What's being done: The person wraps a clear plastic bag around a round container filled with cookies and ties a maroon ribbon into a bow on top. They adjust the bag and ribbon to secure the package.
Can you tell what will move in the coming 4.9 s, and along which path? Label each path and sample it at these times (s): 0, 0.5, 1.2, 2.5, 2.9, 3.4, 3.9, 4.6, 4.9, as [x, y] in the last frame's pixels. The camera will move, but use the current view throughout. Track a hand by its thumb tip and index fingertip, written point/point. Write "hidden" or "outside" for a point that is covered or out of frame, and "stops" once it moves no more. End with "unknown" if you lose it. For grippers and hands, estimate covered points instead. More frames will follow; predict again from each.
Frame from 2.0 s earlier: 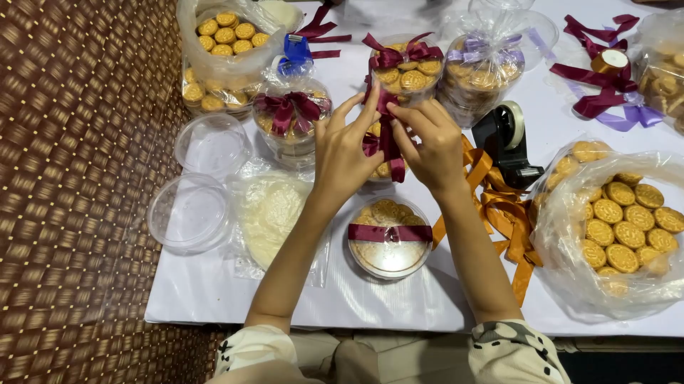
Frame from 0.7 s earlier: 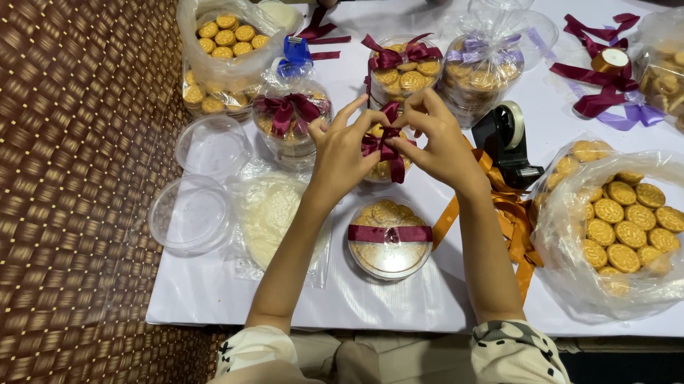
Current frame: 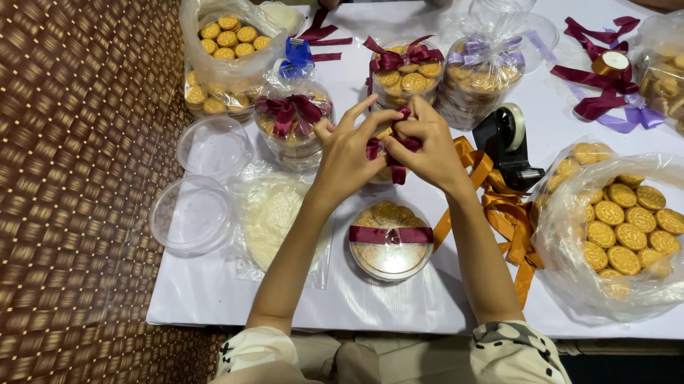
maroon ribbon bow: [398, 137] [389, 130] [388, 131] [367, 134] [383, 139] [376, 137] [376, 139] [382, 146] [392, 153]
left hand: [382, 155]/[396, 118] [377, 145]/[386, 115] [376, 149]/[382, 123] [366, 134]/[351, 89] [379, 154]/[376, 103] [376, 150]/[371, 99] [364, 152]/[372, 101] [381, 156]/[380, 101] [392, 156]/[394, 111]
right hand: [384, 137]/[407, 146] [385, 138]/[393, 127] [393, 124]/[391, 132] [409, 119]/[405, 120] [390, 134]/[407, 111] [387, 134]/[380, 130] [390, 145]/[375, 128] [423, 112]/[414, 97] [397, 126]/[392, 113]

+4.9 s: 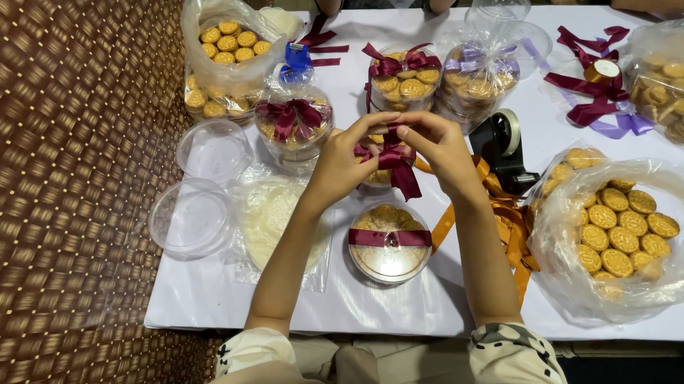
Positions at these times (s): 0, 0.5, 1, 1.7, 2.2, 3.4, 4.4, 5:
maroon ribbon bow: [393, 156] [394, 157] [385, 152] [379, 156] [382, 159] [377, 151] stops
left hand: [393, 158]/[396, 115] [386, 167]/[405, 120] [383, 145]/[394, 115] [387, 148]/[392, 120] [390, 154]/[392, 124] [385, 151]/[379, 118] [389, 167]/[383, 108] [384, 158]/[389, 107]
right hand: [398, 129]/[393, 117] [376, 139]/[384, 116] [398, 141]/[400, 123] [396, 152]/[403, 154] [396, 141]/[400, 110] [365, 178]/[382, 95] [387, 146]/[381, 154] [389, 145]/[382, 151]

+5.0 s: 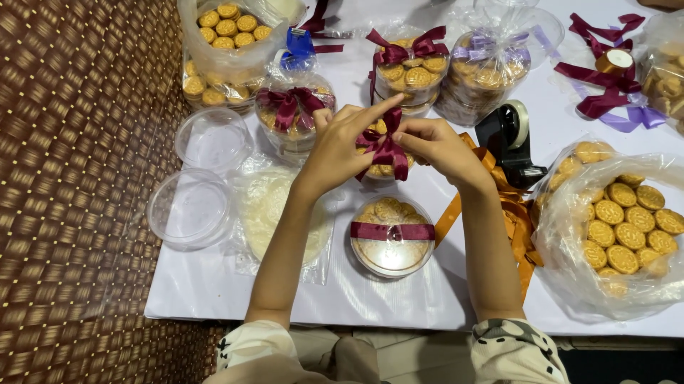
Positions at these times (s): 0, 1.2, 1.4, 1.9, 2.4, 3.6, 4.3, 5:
maroon ribbon bow: [388, 142] [391, 140] [394, 141] [394, 158] [401, 160] [395, 213] [398, 232] [397, 241]
left hand: [390, 151]/[397, 98] [394, 149]/[389, 94] [397, 156]/[394, 99] [393, 165]/[415, 126] [386, 144]/[402, 128] [400, 211]/[399, 198] [391, 230]/[391, 223] [392, 239]/[392, 236]
right hand: [395, 138]/[388, 144] [391, 132]/[385, 131] [399, 136]/[391, 139] [401, 149]/[399, 113] [429, 161]/[420, 136] [423, 191]/[407, 182] [407, 228]/[403, 222] [400, 240]/[400, 228]

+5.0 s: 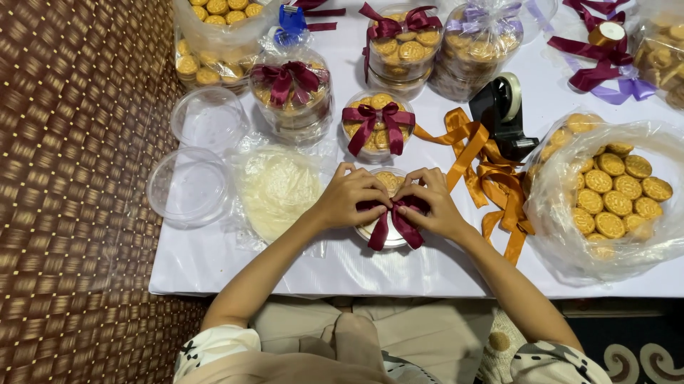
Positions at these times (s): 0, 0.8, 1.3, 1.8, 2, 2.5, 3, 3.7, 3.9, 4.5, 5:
right hand: [395, 209]/[395, 199] [393, 209]/[396, 198] [492, 128]/[484, 125] [524, 124]/[519, 137] [518, 125]/[519, 136] [530, 140]/[527, 146] [525, 153]/[527, 165] [419, 184]/[421, 178] [396, 194]/[397, 188] [398, 199]/[401, 192] [387, 206]/[384, 196]

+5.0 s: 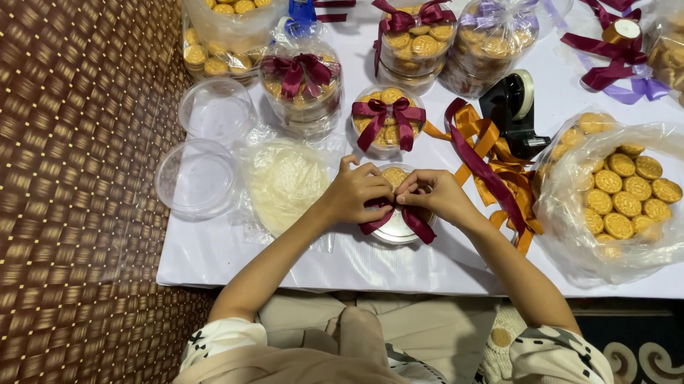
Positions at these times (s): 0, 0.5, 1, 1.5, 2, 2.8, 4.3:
maroon ribbon bow: [397, 209] [398, 207] [399, 208] [398, 208] [399, 204] [403, 207] [412, 89]
round cookie container with maroon band: [397, 205] [397, 205] [397, 205] [397, 205] [397, 205] [398, 206] [412, 99]
left hand: [393, 207]/[389, 200] [393, 206]/[391, 199] [389, 206]/[399, 204] [390, 206]/[399, 204] [384, 207]/[400, 205] [399, 202]/[403, 203] [363, 74]/[373, 57]
right hand: [397, 204]/[395, 193] [397, 202]/[397, 191] [398, 200]/[399, 192] [396, 199]/[399, 191] [400, 196]/[400, 190] [402, 179]/[407, 166] [452, 82]/[447, 56]

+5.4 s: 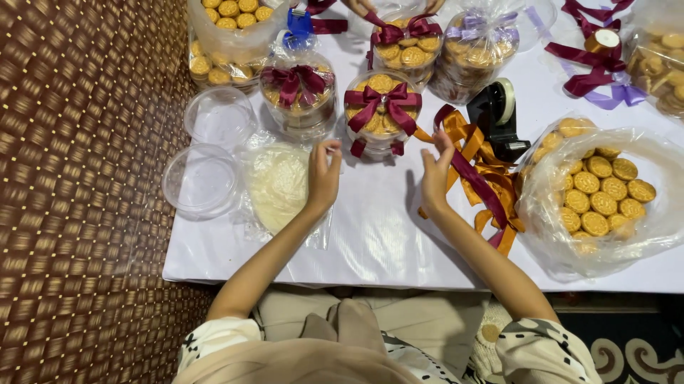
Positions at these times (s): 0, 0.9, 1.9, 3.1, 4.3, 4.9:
pack of clear plastic bags: [282, 189] [261, 193] [263, 191] [262, 204] stops
single clear plastic bag: hidden hidden hidden [374, 218] [369, 201] [376, 187]
left hand: [339, 151]/[341, 145] [312, 191]/[308, 193] [309, 187]/[301, 191] [374, 204]/[372, 206] [371, 213]/[358, 196] [298, 162]/[267, 153]
right hand: [424, 150]/[440, 130] [393, 185]/[394, 167] [390, 186]/[387, 172] [372, 188]/[367, 173] [366, 215]/[378, 199] [403, 180]/[394, 173]

